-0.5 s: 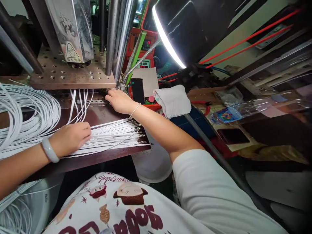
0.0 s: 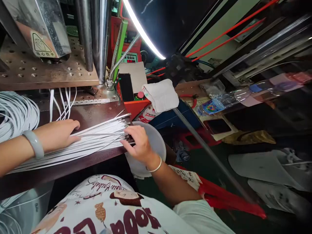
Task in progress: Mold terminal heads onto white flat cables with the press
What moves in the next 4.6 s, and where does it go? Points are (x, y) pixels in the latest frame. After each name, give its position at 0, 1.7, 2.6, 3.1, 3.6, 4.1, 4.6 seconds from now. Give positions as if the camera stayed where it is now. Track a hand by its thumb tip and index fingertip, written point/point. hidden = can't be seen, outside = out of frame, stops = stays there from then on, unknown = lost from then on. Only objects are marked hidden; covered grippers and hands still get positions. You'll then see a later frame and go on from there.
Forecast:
slotted metal fixture bar: (90, 101) (90, 101) (90, 101) (91, 110) (91, 119) (92, 128) (89, 128)
small bunch of white flat cables: (95, 127) (80, 135) (67, 113) (83, 127) (89, 140) (89, 147) (87, 149)
long straight bundle of white cables: (78, 144) (73, 151) stops
left hand: (81, 135)/(76, 134) (85, 120)/(95, 124) (88, 102)/(87, 100) (86, 114)/(90, 114) (83, 121)/(89, 122) (81, 127)/(88, 127) (67, 125)/(78, 125)
right hand: (123, 138)/(123, 132) (86, 112)/(78, 109) (85, 113)/(87, 113) (98, 121)/(95, 125) (97, 124)/(95, 126) (98, 125)/(95, 127) (97, 127)/(94, 130)

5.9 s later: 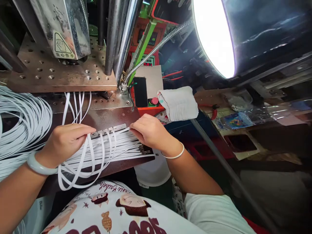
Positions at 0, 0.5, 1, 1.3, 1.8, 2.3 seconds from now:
slotted metal fixture bar: (107, 131) (104, 131) (103, 132) (101, 133) (92, 127) (89, 136)
small bunch of white flat cables: (93, 156) (98, 153) (96, 154) (93, 155) (93, 154) (92, 164)
left hand: (87, 132)/(96, 134) (87, 132)/(97, 132) (88, 128)/(94, 129) (86, 130)/(94, 128) (82, 128)/(90, 128) (82, 133)/(90, 135)
right hand: (131, 128)/(132, 133) (122, 121)/(120, 121) (120, 125)/(115, 128) (114, 125)/(108, 122) (101, 124)/(101, 125) (93, 139)/(96, 141)

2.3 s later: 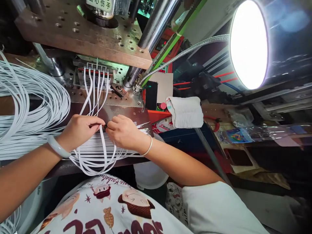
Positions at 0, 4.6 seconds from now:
slotted metal fixture bar: (101, 127) (95, 75)
small bunch of white flat cables: (102, 153) (93, 99)
left hand: (98, 122)/(104, 126) (41, 164)/(39, 153)
right hand: (106, 130)/(107, 133) (138, 158)/(132, 159)

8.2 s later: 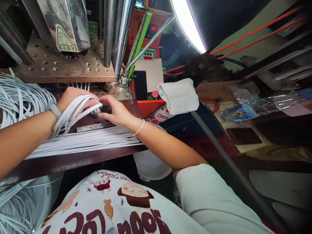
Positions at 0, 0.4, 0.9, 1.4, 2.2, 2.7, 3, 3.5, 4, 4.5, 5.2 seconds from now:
slotted metal fixture bar: (95, 126) (100, 126) (105, 125) (103, 125) (103, 126) (102, 125) (103, 125) (98, 128) (106, 122) (107, 122) (109, 124)
small bunch of white flat cables: (80, 86) (80, 86) (80, 86) (80, 86) (80, 86) (80, 86) (80, 86) (80, 86) (80, 86) (80, 86) (79, 97)
small bunch of white flat cables: (78, 109) (93, 122) (99, 139) (96, 140) (99, 143) (91, 141) (95, 142) (99, 142) (105, 137) stops
left hand: (99, 101)/(98, 104) (97, 115)/(98, 117) (98, 123)/(104, 126) (87, 121)/(97, 123) (89, 127)/(98, 127) (88, 124)/(91, 127) (87, 127)/(93, 132) (75, 125)/(81, 113) (57, 111)/(59, 109) (59, 110)/(61, 110) (71, 70)/(70, 67)
right hand: (99, 114)/(97, 106) (109, 116)/(109, 120) (107, 124)/(107, 129) (113, 122)/(111, 121) (114, 124)/(110, 128) (129, 110)/(126, 115) (124, 114)/(121, 115) (118, 123)/(113, 126) (124, 122)/(116, 117) (127, 121)/(118, 117) (93, 68)/(92, 69)

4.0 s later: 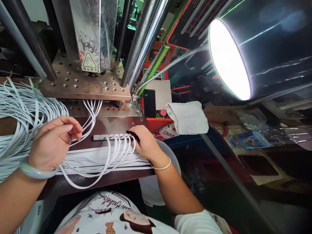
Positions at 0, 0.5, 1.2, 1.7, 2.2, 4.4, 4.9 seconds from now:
slotted metal fixture bar: hidden hidden (92, 90) (98, 98) hidden hidden hidden
slotted metal fixture bar: (115, 136) (115, 137) (117, 139) (117, 139) (117, 139) (91, 91) (91, 88)
small bunch of white flat cables: (93, 114) (93, 114) (92, 111) (99, 120) (102, 119) hidden hidden
small bunch of white flat cables: (116, 156) (116, 155) (116, 155) (116, 155) (116, 155) (87, 111) (87, 108)
white plastic molding runner: hidden hidden hidden (99, 94) (91, 96) hidden hidden
left hand: (73, 127)/(76, 124) (75, 126)/(77, 126) (88, 84)/(86, 81) (87, 95)/(80, 94) (105, 120)/(103, 111) (81, 92)/(89, 87) unknown
right hand: (134, 139)/(126, 133) (137, 138)/(128, 133) (108, 83)/(106, 84) unknown

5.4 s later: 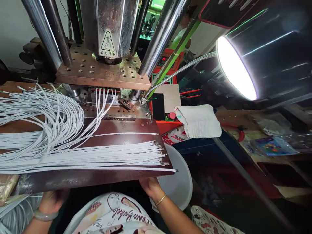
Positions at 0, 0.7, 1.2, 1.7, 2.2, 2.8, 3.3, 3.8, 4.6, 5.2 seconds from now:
slotted metal fixture bar: hidden hidden (123, 118) (119, 117) (122, 116) (122, 116) (122, 116) (122, 116) (122, 116) (121, 137)
small bunch of white flat cables: hidden hidden hidden hidden hidden (133, 126) (137, 124) (105, 139) (101, 126) (119, 148)
long straight bundle of white cables: (93, 157) (93, 157) (85, 157) (100, 150) (107, 143) (96, 151) stops
left hand: (62, 168)/(62, 161) (71, 196)/(73, 185) outside unknown
right hand: (150, 170)/(139, 158) (135, 188)/(133, 192) (140, 135)/(138, 135) (134, 118)/(130, 114) (154, 152)/(150, 141) (152, 157)/(148, 149) (152, 142)/(144, 132) (112, 124)/(106, 118) (117, 122)/(117, 126) (125, 137)/(121, 140)

